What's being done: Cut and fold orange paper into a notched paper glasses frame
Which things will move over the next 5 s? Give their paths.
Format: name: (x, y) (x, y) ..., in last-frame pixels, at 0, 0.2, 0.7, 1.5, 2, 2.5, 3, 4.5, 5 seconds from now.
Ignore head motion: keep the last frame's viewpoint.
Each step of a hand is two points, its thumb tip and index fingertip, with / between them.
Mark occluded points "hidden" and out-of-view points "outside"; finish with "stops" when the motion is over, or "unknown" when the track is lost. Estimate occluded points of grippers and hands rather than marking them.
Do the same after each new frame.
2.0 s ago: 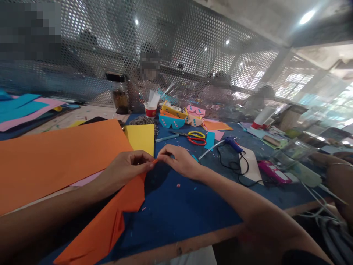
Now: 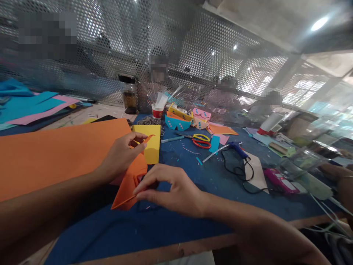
orange paper glasses frame: (133, 175) (136, 172) (147, 176) (150, 182) (147, 188) (120, 167) (118, 164) (167, 166) (157, 169)
left hand: (148, 141)/(147, 139) (149, 139)/(147, 136) (166, 167)/(156, 171) (174, 190)/(169, 188) (169, 189)/(169, 189) (170, 187)/(167, 190) (166, 181)/(162, 187) (160, 170)/(164, 169) (160, 168)/(162, 168)
right hand: (126, 203)/(134, 200) (145, 168)/(149, 171) (155, 161)/(161, 162) (172, 179)/(174, 177) (169, 181)/(173, 178) (167, 189)/(169, 177) (166, 181)/(170, 175) (173, 156)/(176, 153) (166, 170)/(165, 170)

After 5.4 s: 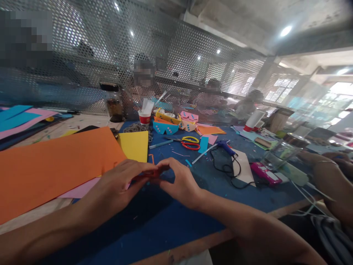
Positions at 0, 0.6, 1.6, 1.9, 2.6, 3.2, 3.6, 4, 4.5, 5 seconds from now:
orange paper glasses frame: (151, 174) (160, 154) (157, 155) (154, 157) (151, 160) (152, 159) (152, 161) (151, 162) stops
left hand: (146, 175)/(155, 169) (128, 143)/(124, 143) (140, 152)/(135, 153) (139, 152)/(134, 153) (138, 151)/(134, 156) (138, 150)/(135, 154) (140, 152)/(134, 157) (141, 154)/(136, 158) (142, 156)/(138, 158) (141, 156)/(137, 161)
right hand: (153, 180)/(153, 170) (174, 147)/(177, 145) (172, 149)/(175, 149) (169, 152)/(172, 154) (167, 155)/(172, 163) (166, 153)/(178, 164) (167, 152)/(179, 164) (167, 153)/(178, 165) stops

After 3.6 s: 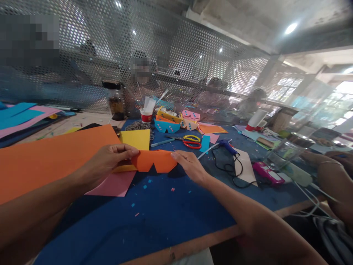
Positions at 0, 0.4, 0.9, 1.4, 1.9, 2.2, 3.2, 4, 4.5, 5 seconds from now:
left hand: (142, 150)/(136, 155) (142, 152)/(137, 156) (143, 153)/(139, 156) (143, 154)/(139, 158) (143, 154)/(139, 159) (143, 154)/(138, 159) (142, 154)/(136, 160) (142, 150)/(139, 150) stops
right hand: (169, 150)/(180, 163) (169, 151)/(180, 164) (169, 150)/(177, 164) (170, 152)/(178, 165) (170, 151)/(179, 165) (170, 151)/(179, 166) (170, 151)/(180, 165) (176, 141)/(172, 152) (175, 142)/(171, 151) (172, 146)/(168, 148)

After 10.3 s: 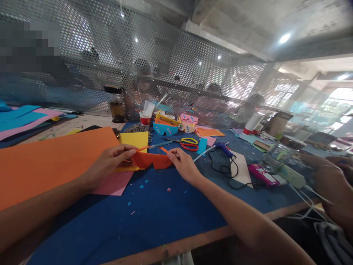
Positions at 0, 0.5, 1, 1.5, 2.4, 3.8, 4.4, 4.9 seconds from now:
left hand: (138, 149)/(138, 151) (138, 149)/(139, 150) (141, 154)/(138, 151) (144, 158)/(141, 154) (138, 161)/(139, 158) (138, 160)/(143, 158) (137, 163)/(140, 159) (135, 163)/(140, 158)
right hand: (166, 153)/(167, 156) (166, 154)/(167, 152) (166, 157)/(168, 152) (167, 160)/(167, 155) (166, 166)/(165, 160) stops

